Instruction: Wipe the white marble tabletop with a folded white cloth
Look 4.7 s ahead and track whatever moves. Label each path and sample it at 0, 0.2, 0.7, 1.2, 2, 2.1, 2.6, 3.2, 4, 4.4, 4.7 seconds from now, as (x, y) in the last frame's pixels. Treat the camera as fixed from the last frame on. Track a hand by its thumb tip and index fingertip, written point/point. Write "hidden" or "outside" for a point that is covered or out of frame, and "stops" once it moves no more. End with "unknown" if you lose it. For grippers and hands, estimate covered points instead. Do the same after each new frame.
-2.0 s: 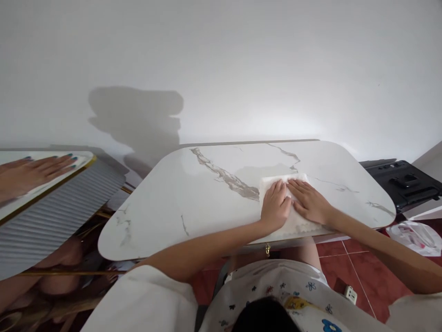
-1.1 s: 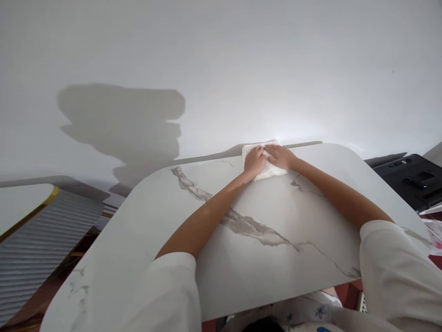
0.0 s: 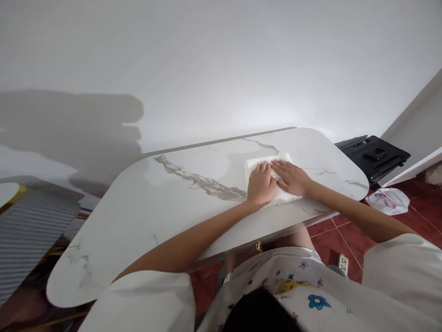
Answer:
folded white cloth: (274, 180) (279, 198) (303, 186) (277, 151) (274, 137) (275, 138) (287, 157) (318, 196) (305, 156) (288, 143) (284, 136)
left hand: (271, 176)/(272, 163) (278, 192)/(279, 176) (303, 179)/(301, 166) (277, 148)/(275, 141) (276, 133)/(275, 131) (279, 134)/(278, 131) (289, 153)/(285, 146) (320, 192)/(314, 176) (308, 153)/(305, 144) (290, 138)/(287, 132) (286, 132)/(283, 127)
right hand: (275, 179)/(268, 165) (282, 195)/(274, 177) (306, 182)/(297, 166) (279, 150)/(273, 142) (278, 135)/(272, 129) (279, 136)/(274, 130) (289, 155)/(283, 146) (321, 193)/(310, 175) (307, 151)/(299, 146) (289, 137)/(284, 133) (285, 131)/(280, 128)

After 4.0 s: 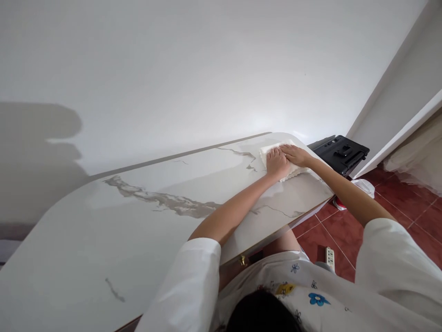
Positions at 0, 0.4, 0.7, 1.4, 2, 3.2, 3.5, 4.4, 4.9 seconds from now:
folded white cloth: (282, 160) (265, 148) (261, 142) (277, 148) (292, 175) (287, 142) (274, 141) (210, 155) (150, 172)
left hand: (285, 157)/(280, 148) (266, 144)/(263, 138) (262, 138)/(258, 133) (280, 145)/(276, 138) (298, 171)/(290, 160) (290, 139)/(285, 132) (276, 139)/(273, 132) unknown
right hand: (283, 155)/(276, 150) (265, 142)/(260, 139) (261, 137)/(255, 134) (278, 144)/(272, 139) (296, 168)/(286, 160) (289, 137)/(283, 134) (275, 137)/(271, 134) (206, 147)/(208, 148) (146, 166)/(150, 156)

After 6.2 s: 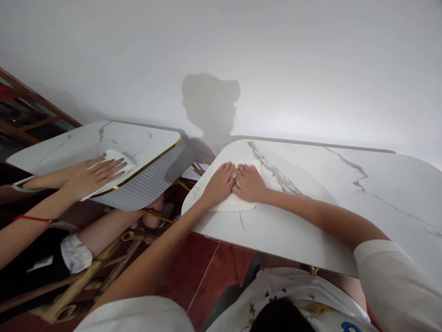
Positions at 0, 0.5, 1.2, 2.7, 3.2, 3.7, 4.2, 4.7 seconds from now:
folded white cloth: (234, 190) (243, 156) (269, 148) (277, 224) (285, 178) (278, 152) (300, 151) (302, 178)
left hand: (233, 176)/(237, 165) (241, 148)/(244, 142) (267, 140)/(269, 137) (274, 212)/(277, 190) (284, 168)/(286, 159) (279, 145)/(281, 140) (301, 145)/(302, 141) (302, 169)/(304, 160)
right hand: (233, 183)/(235, 169) (243, 152)/(244, 144) (268, 144)/(269, 138) (276, 222)/(274, 197) (286, 174)/(285, 160) (280, 150)/(280, 140) (302, 150)/(302, 140) (302, 175)/(304, 161)

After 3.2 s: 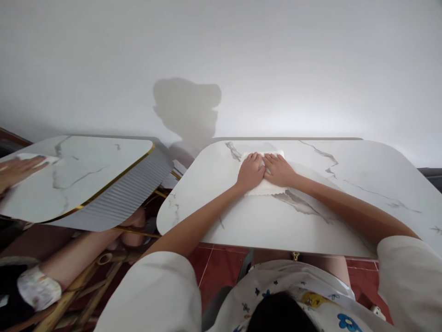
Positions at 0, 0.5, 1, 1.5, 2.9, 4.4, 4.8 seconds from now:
folded white cloth: (264, 174) (257, 150) (278, 147) (280, 172) (301, 166) (306, 192) (309, 221)
left hand: (262, 165)/(263, 156) (257, 144)/(259, 138) (278, 141)/(279, 137) (279, 164)/(280, 155) (293, 157)/(299, 149) (304, 181)/(308, 170) (309, 208)/(309, 191)
right hand: (264, 170)/(262, 157) (258, 148)/(258, 138) (279, 145)/(279, 136) (279, 169)/(281, 156) (300, 162)/(297, 150) (307, 189)/(308, 173) (312, 218)/(309, 195)

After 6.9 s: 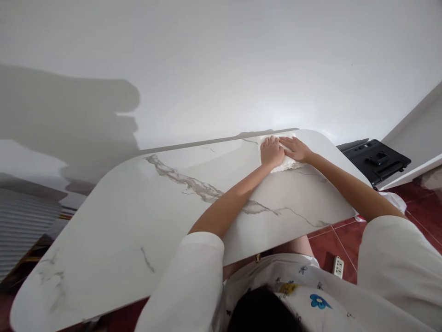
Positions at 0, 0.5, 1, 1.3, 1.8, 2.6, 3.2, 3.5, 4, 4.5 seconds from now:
folded white cloth: (280, 152) (284, 188) (314, 213) (316, 192) (285, 149) (295, 143) (308, 179) (324, 200) (336, 173) (306, 144)
left hand: (279, 146)/(278, 139) (279, 182)/(280, 168) (313, 208)/(306, 185) (316, 184)/(313, 169) (285, 144)/(285, 137) (298, 139)/(297, 133) (312, 175)/(309, 162) (325, 194)/(320, 177) (339, 169)/(333, 156) (307, 140)/(304, 133)
right hand: (281, 150)/(276, 140) (283, 186)/(276, 169) (318, 210)/(304, 189) (318, 183)/(308, 168) (285, 144)/(279, 137) (297, 138)/(293, 132) (313, 174)/(305, 161) (327, 193)/(316, 177) (337, 167)/(327, 157) (306, 139)/(300, 133)

